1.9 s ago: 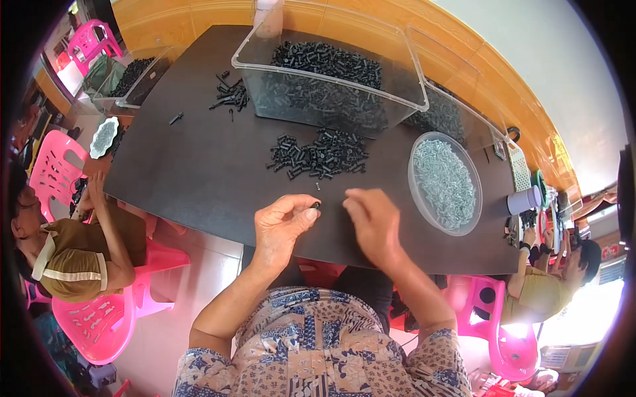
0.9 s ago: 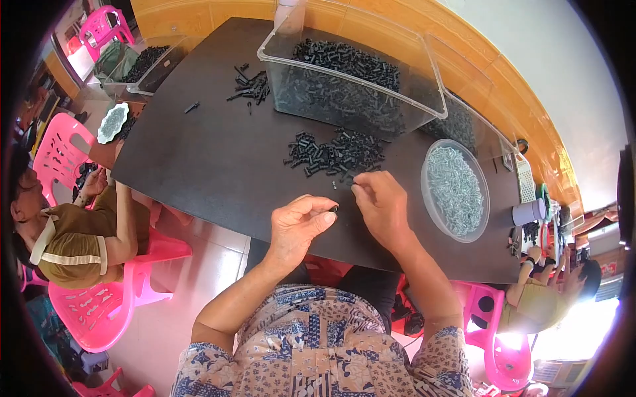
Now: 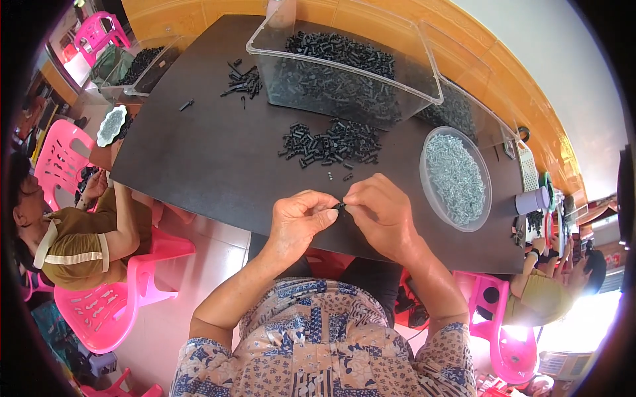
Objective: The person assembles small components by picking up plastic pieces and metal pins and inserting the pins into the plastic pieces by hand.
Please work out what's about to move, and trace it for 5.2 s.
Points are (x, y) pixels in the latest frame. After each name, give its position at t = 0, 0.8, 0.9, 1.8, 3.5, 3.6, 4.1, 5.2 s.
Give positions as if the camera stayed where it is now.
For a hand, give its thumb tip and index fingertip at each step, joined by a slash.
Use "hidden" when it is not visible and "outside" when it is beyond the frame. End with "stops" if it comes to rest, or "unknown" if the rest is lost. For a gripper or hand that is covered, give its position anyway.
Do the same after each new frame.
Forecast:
black plastic piece: (338, 206) (340, 210) (340, 208) (348, 210) (502, 99) hidden hidden hidden
left hand: (335, 213)/(336, 206) (338, 213)/(337, 209) (339, 210)/(338, 204) (340, 213)/(349, 223) unknown
right hand: (354, 203)/(354, 199) (353, 210)/(351, 206) (351, 209)/(348, 202) (350, 222)/(354, 198) (499, 95)/(502, 90) (492, 96)/(496, 99) (447, 134)/(445, 126) (373, 164)/(381, 161)

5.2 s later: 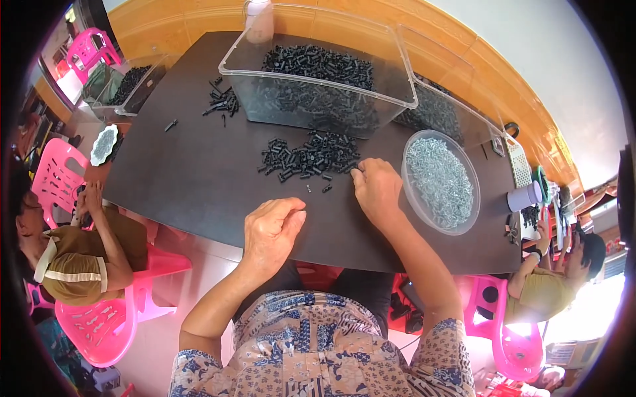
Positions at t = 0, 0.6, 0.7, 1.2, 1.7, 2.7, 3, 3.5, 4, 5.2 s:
black plastic piece: hidden hidden hidden (352, 161) (323, 191) (282, 211) (293, 216) (299, 228) (294, 220) (320, 224)
small metal pin: (309, 189) (309, 189) (309, 189) (309, 189) (308, 189) (306, 189) (300, 213) hidden hidden hidden
left hand: (302, 214)/(299, 206) (298, 216)/(298, 208) (297, 215)/(298, 207) (300, 210)/(298, 202) (318, 199)/(316, 186) (282, 216)/(283, 205) (291, 221)/(293, 210) (299, 234)/(300, 223) (292, 226)/(293, 214) (321, 232)/(322, 220)
right hand: (354, 173)/(362, 169) (358, 166)/(357, 158) (357, 167)/(355, 158) (357, 166)/(358, 159) (327, 199)/(331, 189) (310, 194)/(317, 196) (309, 213)/(314, 215) (313, 221)/(316, 228) (339, 188)/(332, 181) (331, 226)/(333, 217)

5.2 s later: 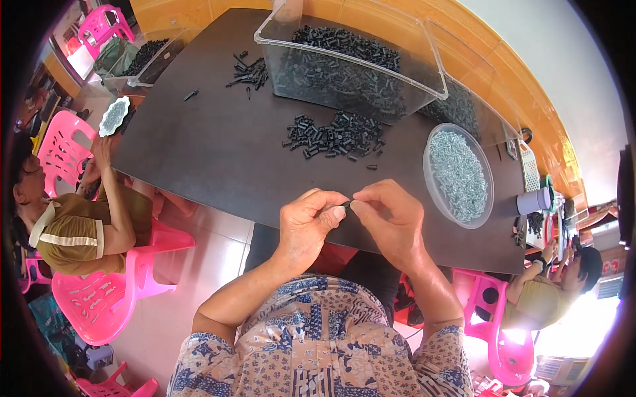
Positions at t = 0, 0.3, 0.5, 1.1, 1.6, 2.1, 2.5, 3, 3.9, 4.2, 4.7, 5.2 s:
black plastic piece: (345, 204) (349, 203) (351, 204) (347, 208) (346, 205) (347, 203) (351, 203) (351, 208) (351, 217) (354, 204) (497, 88) hidden
left hand: (345, 212)/(347, 201) (347, 210)/(349, 200) (349, 210)/(350, 200) (343, 211)/(347, 200) (344, 208)/(348, 200) (340, 203)/(343, 197) (346, 202)/(348, 200) (347, 199)/(352, 202) (343, 213)/(350, 218) (340, 205)/(346, 204) outside (206, 357)/(352, 372)
right hand: (357, 207)/(359, 197) (359, 203)/(362, 196) (361, 203)/(366, 201) (357, 206)/(359, 204) (355, 204)/(353, 197) (359, 212)/(358, 190) (353, 217)/(357, 191) (347, 215)/(359, 188) (350, 219)/(354, 205) (353, 209)/(362, 192) (495, 90)/(500, 82) (490, 85)/(497, 95)

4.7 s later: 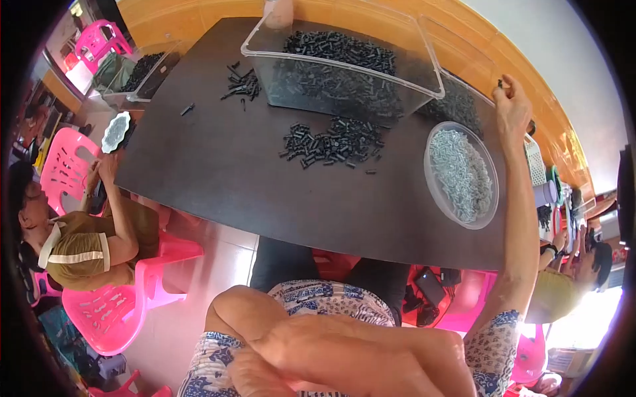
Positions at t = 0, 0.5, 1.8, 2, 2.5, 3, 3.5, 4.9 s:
black plastic piece: (371, 172) (371, 172) (371, 172) (371, 172) (371, 172) (380, 185) (391, 199) (373, 217)
right hand: (499, 86)/(503, 77) (493, 81)/(501, 90) (388, 191)/(390, 183) (401, 199)/(404, 192) (434, 203)/(438, 198) (446, 204)/(449, 199) (446, 196)/(447, 191) (458, 188)/(459, 186)

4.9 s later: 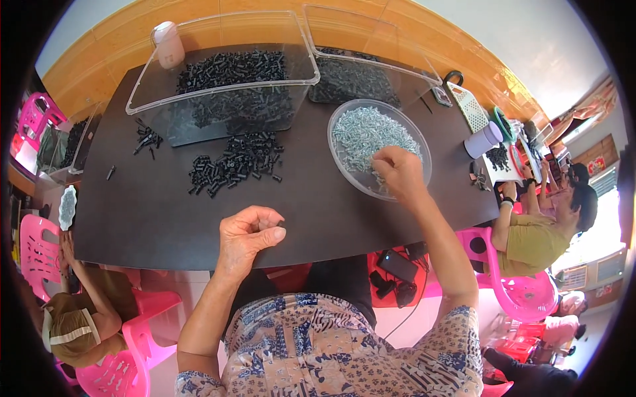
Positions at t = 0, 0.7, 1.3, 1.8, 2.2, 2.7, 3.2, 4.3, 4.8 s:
black plastic piece: (280, 224) (280, 227) (273, 218) (269, 224) (268, 225) (267, 229) stops
small metal pin: hidden hidden (337, 170) (288, 213) (278, 224) hidden hidden (274, 220) hidden
left hand: (285, 231)/(279, 219) (282, 234)/(277, 221) (273, 221)/(278, 209) (264, 217)/(269, 212) (261, 215)/(262, 214) (261, 225)/(264, 221) (266, 231)/(269, 222) (264, 230)/(263, 215) (268, 235)/(269, 222)
right hand: (376, 162)/(377, 160) (374, 176)/(375, 175) (341, 177)/(339, 166) (294, 219)/(290, 208) (286, 227)/(283, 209) (283, 229)/(273, 216) (283, 227)/(271, 219) (281, 223)/(283, 216) (279, 224)/(282, 222)

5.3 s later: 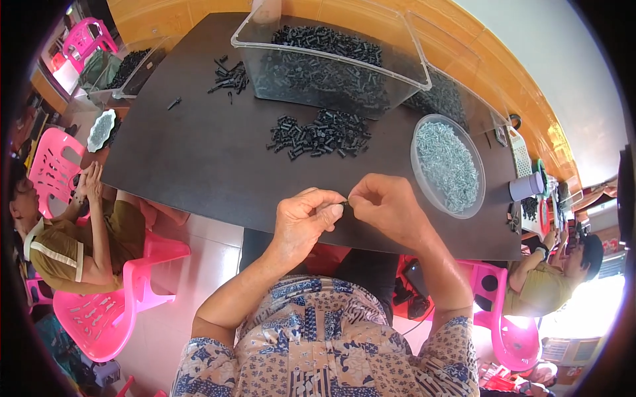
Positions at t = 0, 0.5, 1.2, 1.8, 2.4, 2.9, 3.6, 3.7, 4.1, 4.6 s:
left hand: (342, 210)/(345, 200) (343, 208)/(347, 208) (343, 215)/(343, 211) (343, 218)/(344, 208) (342, 219)/(341, 211) (341, 217)/(343, 212) (340, 216)/(340, 211) (339, 217)/(340, 214) (343, 219)/(340, 219) (337, 222)/(341, 212)
right hand: (356, 202)/(357, 201) (353, 202)/(354, 199) (353, 208)/(353, 202) (353, 204)/(351, 203) (350, 210)/(350, 202) (346, 213)/(351, 205) (348, 213)/(352, 205) stops

